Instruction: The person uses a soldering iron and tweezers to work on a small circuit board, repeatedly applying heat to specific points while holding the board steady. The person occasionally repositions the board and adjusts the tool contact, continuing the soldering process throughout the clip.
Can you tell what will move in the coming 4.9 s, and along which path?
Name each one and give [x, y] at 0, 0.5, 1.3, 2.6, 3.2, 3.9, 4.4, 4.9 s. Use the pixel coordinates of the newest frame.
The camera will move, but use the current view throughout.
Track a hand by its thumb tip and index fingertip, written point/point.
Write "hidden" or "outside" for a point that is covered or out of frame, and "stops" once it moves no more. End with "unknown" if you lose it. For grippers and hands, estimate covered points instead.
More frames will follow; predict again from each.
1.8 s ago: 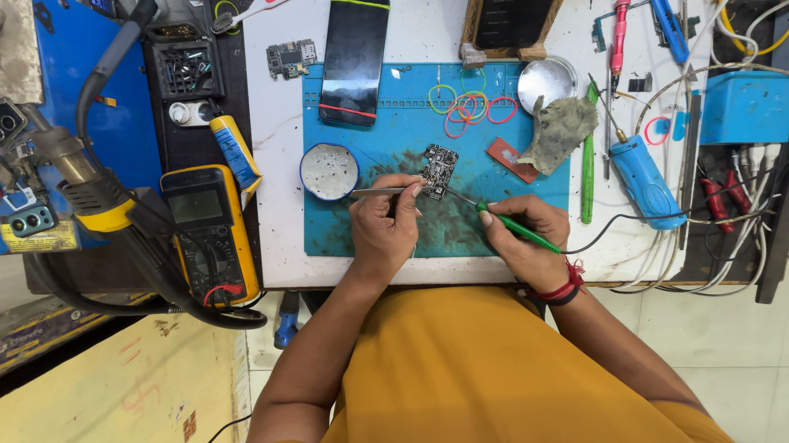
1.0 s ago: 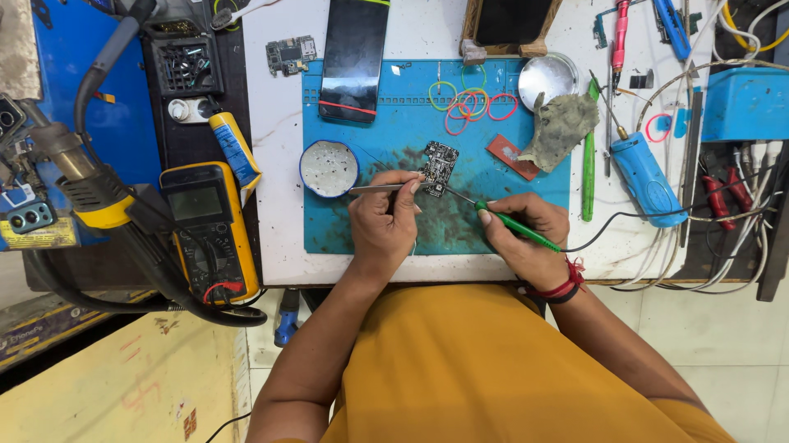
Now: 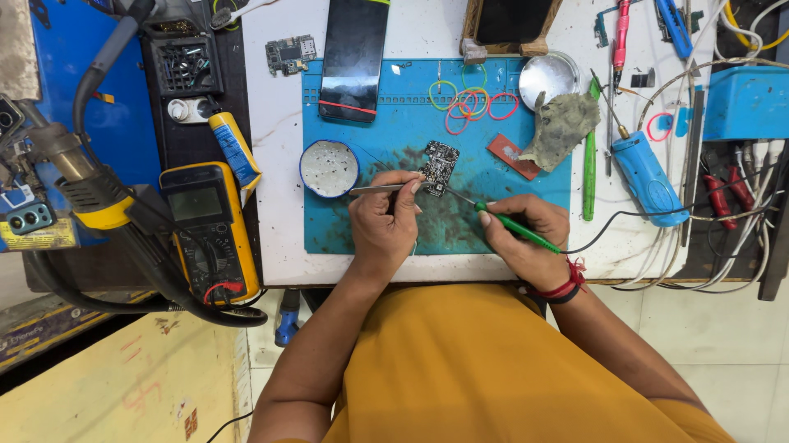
green soldering iron: [505, 223] [508, 225] [513, 214] [510, 221] [516, 216] [522, 204] [522, 212] [531, 219]
metal tweezers: [386, 188] [391, 189] [402, 181] [405, 191] [407, 182] [413, 175] [416, 181] [425, 191]
small black circuit board: [439, 169] [444, 170] [454, 161] [455, 173] [458, 163] [463, 155] [466, 163] [476, 174]
left hand: [416, 179]/[416, 176] [422, 181]/[421, 178] [431, 172]/[430, 168] [433, 183]/[432, 178] [435, 175]/[434, 170] [442, 168]/[442, 163] [445, 174]/[443, 169] [453, 183]/[452, 178]
right hand: [486, 215]/[494, 209] [489, 219]/[496, 213] [493, 208]/[500, 202] [493, 217]/[499, 210] [497, 210]/[503, 205] [506, 201]/[511, 196] [507, 206]/[513, 202] [513, 214]/[519, 208]

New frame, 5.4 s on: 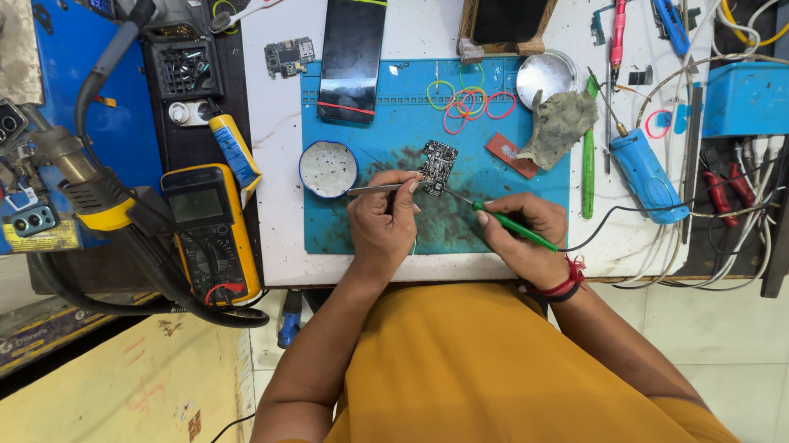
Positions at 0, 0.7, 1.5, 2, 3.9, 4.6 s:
green soldering iron: [502, 221] [500, 227] [485, 237] [483, 229] [479, 225] [471, 222]
metal tweezers: [383, 188] [397, 199] [392, 208] [363, 195] [383, 126] [377, 119]
small black circuit board: [438, 169] [443, 180] [435, 190] [417, 173] stops
left hand: [416, 180]/[413, 177] [423, 193]/[422, 188] [414, 209]/[414, 205] [383, 193]/[380, 172] outside [369, 141]/[363, 133]
right hand: [485, 217]/[491, 211] [484, 222]/[491, 215] [469, 237]/[475, 231] [466, 224]/[471, 217] [461, 220]/[468, 212] [455, 217]/[460, 211]

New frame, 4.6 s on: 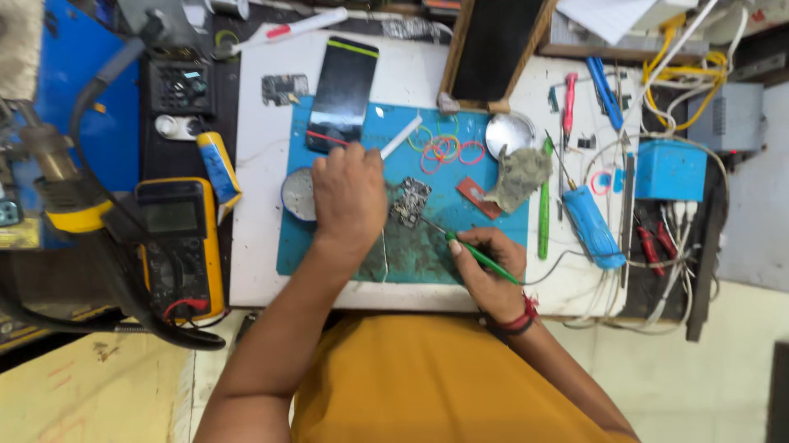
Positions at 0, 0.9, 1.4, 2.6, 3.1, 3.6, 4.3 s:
green soldering iron: [471, 251] [465, 241] [462, 240] stops
metal tweezers: [390, 146] [346, 207] [357, 207] [357, 206] [357, 206] [356, 207] [352, 202]
left hand: [381, 166]/[375, 158] [375, 203]/[369, 198] [385, 204]/[380, 201] stops
right hand: [455, 245]/[461, 240] [448, 234]/[456, 229] [445, 234]/[453, 229] stops

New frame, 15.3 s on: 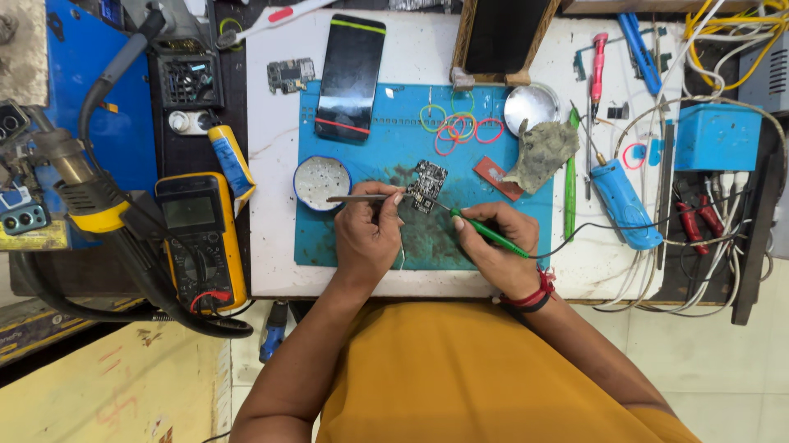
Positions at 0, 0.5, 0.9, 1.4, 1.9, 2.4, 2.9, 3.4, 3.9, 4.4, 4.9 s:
green soldering iron: [477, 226] [477, 226] [479, 226] [476, 226] [478, 224] [478, 227] [492, 221] [481, 201] [460, 186] [485, 188] [495, 218]
left hand: [397, 193]/[393, 189] [398, 192]/[393, 190] [398, 193]/[392, 189] [400, 191]/[393, 188] [400, 190]/[393, 186] [400, 191]/[395, 188] [401, 190]/[396, 186] [398, 184]/[390, 173] [383, 189]/[376, 181] [404, 188]/[398, 182] [415, 190]/[411, 186]
right hand: [459, 220]/[466, 214] [459, 221]/[466, 213] [460, 220]/[467, 214] [457, 220]/[465, 213] [460, 218]/[467, 211] [461, 222]/[467, 216] [481, 216]/[481, 206] [468, 208]/[463, 180] [440, 208]/[441, 170] [472, 195]/[482, 167] [477, 210]/[484, 207]

